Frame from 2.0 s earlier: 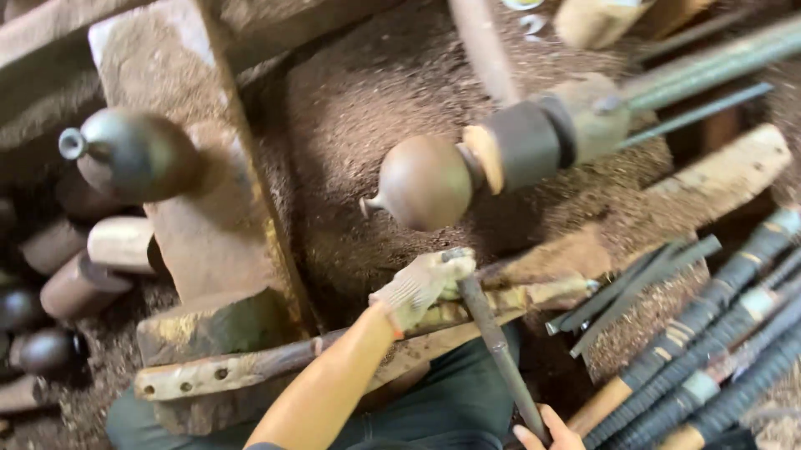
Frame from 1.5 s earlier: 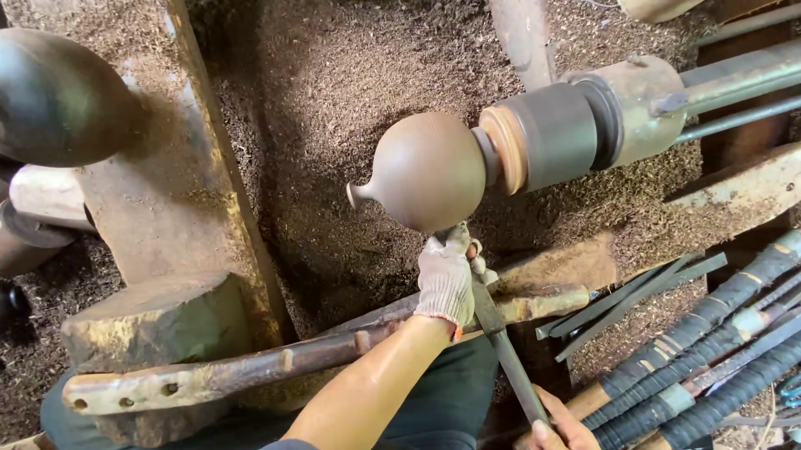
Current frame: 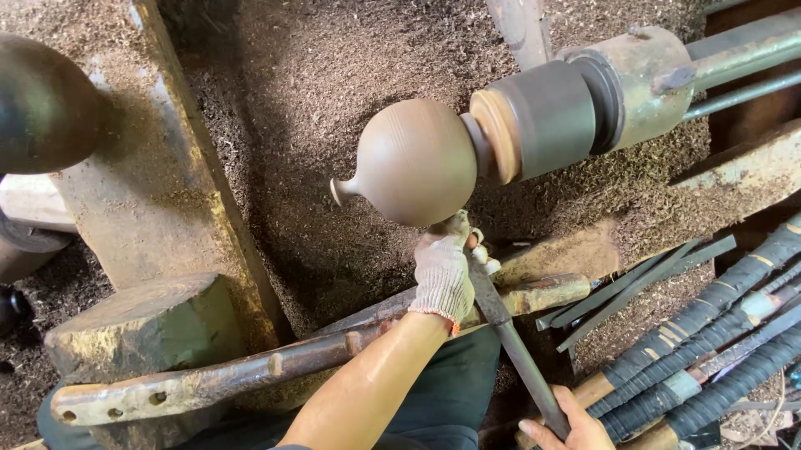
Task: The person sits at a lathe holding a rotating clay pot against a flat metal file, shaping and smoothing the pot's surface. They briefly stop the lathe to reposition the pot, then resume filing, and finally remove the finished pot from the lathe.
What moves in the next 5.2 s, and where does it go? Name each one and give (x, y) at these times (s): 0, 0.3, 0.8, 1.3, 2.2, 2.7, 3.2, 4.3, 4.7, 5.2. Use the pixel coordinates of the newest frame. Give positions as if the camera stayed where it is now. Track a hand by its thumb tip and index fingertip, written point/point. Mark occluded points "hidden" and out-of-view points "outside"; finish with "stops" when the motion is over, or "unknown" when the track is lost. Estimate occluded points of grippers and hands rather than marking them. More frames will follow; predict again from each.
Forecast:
flat steel scraper with a bright tip: (508, 335) (498, 330) (634, 316) (660, 279) stops
dark flat metal file: (628, 296) (628, 296) (628, 296) (628, 296) (659, 300) (612, 322) (497, 311) (519, 308) (516, 309) (506, 303)
left hand: (464, 213)/(465, 220) (454, 219)/(454, 226) (517, 227)/(496, 186) (519, 221)/(478, 142) (392, 232)/(360, 145) (500, 337)/(488, 295) (457, 220)/(462, 227) (465, 206)/(473, 217) (464, 206)/(471, 216) (451, 204)/(454, 211)
right hand: (524, 424)/(537, 387) (525, 420)/(527, 393) (602, 384)/(597, 385) (600, 331)/(631, 318) (650, 383)/(643, 348) (572, 395)/(578, 370) (525, 383)/(523, 338) (552, 371)/(554, 333) (544, 372)/(550, 336) (544, 366)/(538, 326)

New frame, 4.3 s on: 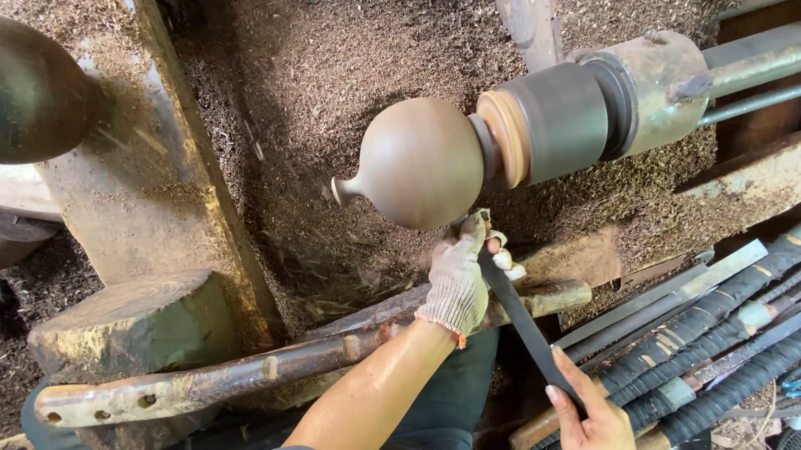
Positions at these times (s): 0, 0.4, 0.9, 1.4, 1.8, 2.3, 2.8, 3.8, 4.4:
dark flat metal file: (523, 323) (519, 323) (510, 316) (535, 299) (551, 293) (518, 310) (530, 299) (546, 290) (533, 289)
left hand: (478, 215)/(484, 227) (476, 214)/(482, 225) (462, 211)/(465, 218) (474, 207)/(477, 215) (486, 199)/(486, 203) (466, 209)/(464, 216) (467, 205)/(465, 213) (477, 197)/(484, 199) (477, 196)/(482, 200)
right hand: (554, 392)/(559, 353) (544, 391)/(553, 354) (545, 384)/(541, 342) (581, 365)/(573, 329) (599, 356)/(598, 313) (555, 371)/(549, 331) (577, 354)/(567, 316) (592, 343)/(594, 304) (579, 346)/(582, 311)

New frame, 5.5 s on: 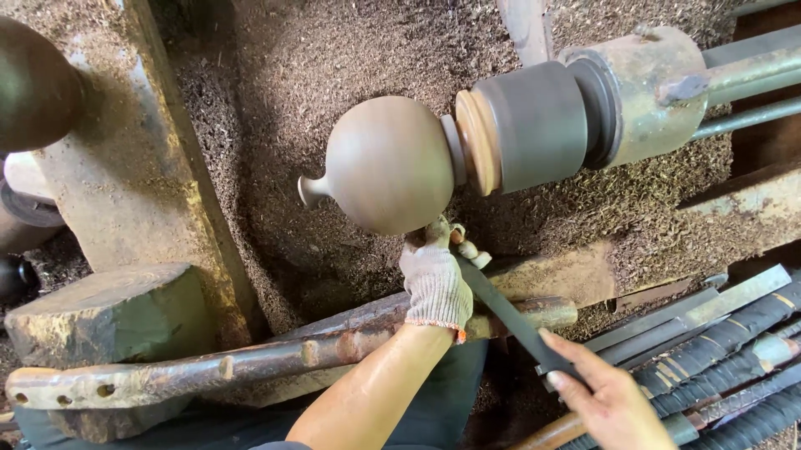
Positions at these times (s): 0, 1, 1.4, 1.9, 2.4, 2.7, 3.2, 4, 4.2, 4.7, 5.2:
dark flat metal file: (509, 315) (546, 293) (542, 284) (539, 282) (535, 292) (531, 297) (525, 300) (547, 286) (546, 283) (539, 281) (536, 284)
left hand: (441, 213)/(439, 221) (462, 199)/(472, 204) (464, 197)/(475, 203) (461, 196)/(479, 203) (463, 203)/(469, 205) (454, 207)/(461, 213) (446, 213)/(447, 222) (459, 204)/(469, 209) stops
right hand: (552, 378)/(545, 333) (603, 361)/(604, 318) (613, 368)/(605, 324) (617, 376)/(605, 329) (587, 361)/(590, 322) (585, 362)/(586, 321) (578, 365)/(575, 320) (618, 361)/(616, 315) (622, 363)/(618, 318) (627, 380)/(609, 331) (614, 377)/(605, 333)

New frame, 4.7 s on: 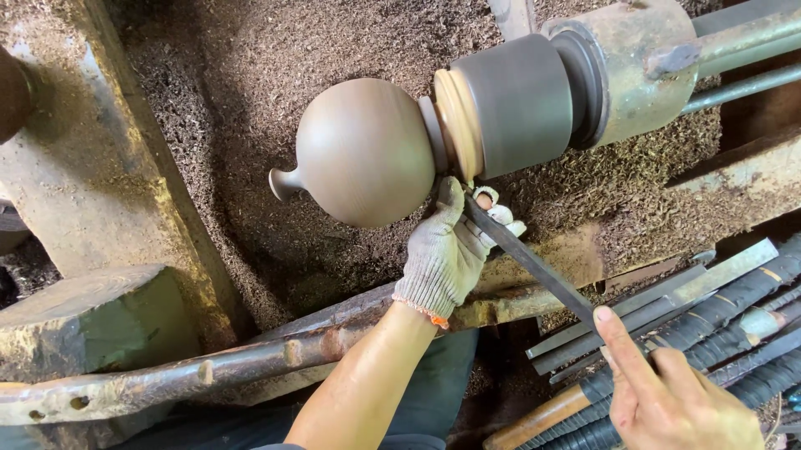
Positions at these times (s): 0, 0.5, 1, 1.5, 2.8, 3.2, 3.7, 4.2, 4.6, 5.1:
dark flat metal file: (536, 266) (533, 270) (521, 276) (518, 290) outside (522, 331) (524, 317) (537, 308) (561, 302) (586, 291)
left hand: (448, 181)/(463, 189) (452, 183)/(463, 188) (448, 187)/(455, 191) (440, 194)/(446, 203) (513, 229)/(490, 128) (502, 317)/(466, 245) (477, 218)/(479, 226) (474, 205)/(475, 215) (487, 202)/(488, 208) (493, 189)/(504, 194)
right hand: (626, 364)/(608, 316) (612, 361)/(604, 317) (582, 343)/(583, 301) (562, 351)/(567, 313) outside (546, 417)/(555, 369) (569, 404)/(561, 344) (583, 379)/(575, 334) (614, 374)/(614, 331) (652, 368)/(651, 322)

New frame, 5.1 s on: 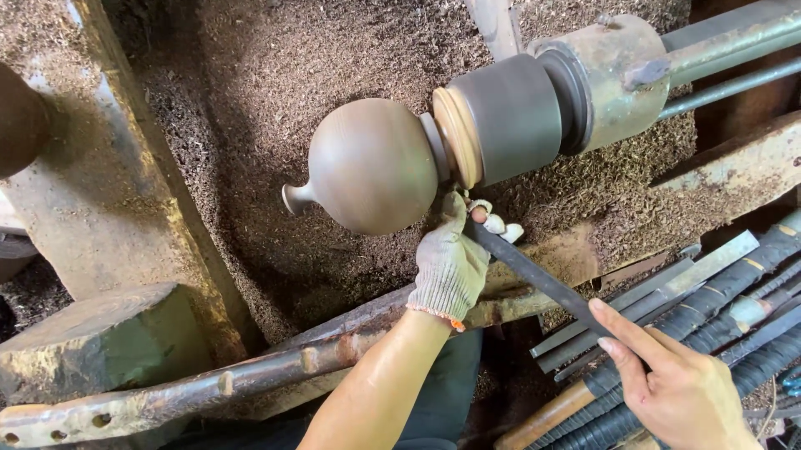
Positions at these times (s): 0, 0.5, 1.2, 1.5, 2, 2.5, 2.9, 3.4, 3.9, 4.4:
dark flat metal file: (541, 279) (532, 267) (523, 275) (519, 283) (511, 293) (500, 318) (467, 337) (458, 340) (452, 340) (451, 334)
left hand: (455, 193)/(465, 196) (450, 187)/(463, 193) (453, 191)/(461, 195) (452, 194)/(459, 199) (447, 196)/(446, 204) (437, 220)/(437, 226) (448, 225)/(449, 238) (436, 217)/(438, 233) (422, 220)/(428, 227) (418, 223)/(423, 226)
right hand: (601, 343)/(597, 302) (616, 350)/(597, 307) (598, 350)/(586, 307) (577, 352)/(571, 311) (558, 355)/(558, 318) (550, 395)/(546, 352) (487, 423)/(499, 387) (476, 421)/(490, 379) (472, 418)/(488, 372) (482, 417)/(493, 366)

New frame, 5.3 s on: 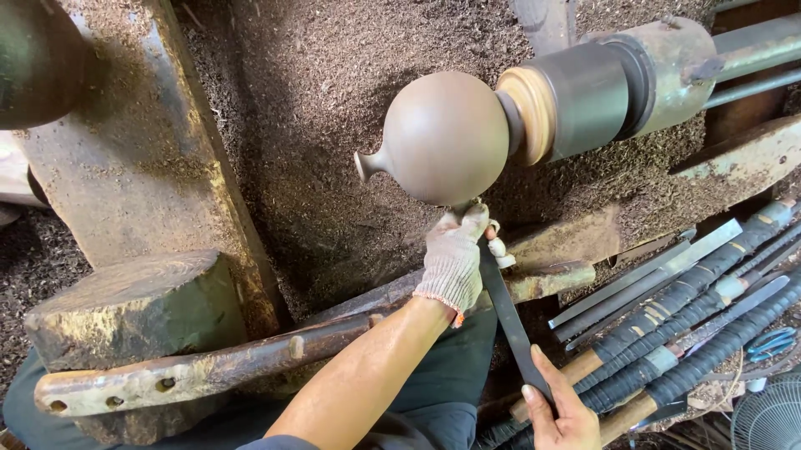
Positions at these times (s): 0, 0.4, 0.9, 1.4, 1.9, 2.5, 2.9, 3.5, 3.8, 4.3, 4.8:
dark flat metal file: (504, 310) (517, 305) (489, 311) (481, 312) (478, 304) (481, 284) (504, 294) (515, 295) (521, 290) (538, 278) (545, 266)
left hand: (483, 207)/(481, 214) (488, 200)/(487, 213) (473, 206)/(476, 213) (459, 214)/(462, 215) (478, 199)/(463, 108) (444, 237)/(409, 208) (453, 203)/(462, 211) (464, 193)/(464, 201) (474, 192)/(475, 199) (484, 186)/(492, 193) (485, 181)/(496, 187)
right hand: (528, 392)/(538, 352) (538, 384)/(550, 347) (504, 391)/(513, 350) (506, 385)/(508, 344) (521, 394)/(520, 353) (522, 366)/(518, 320) (537, 346)/(523, 305) (540, 349)/(533, 311) (554, 349)/(548, 310) (575, 339)/(570, 300) (590, 325)/(585, 290)

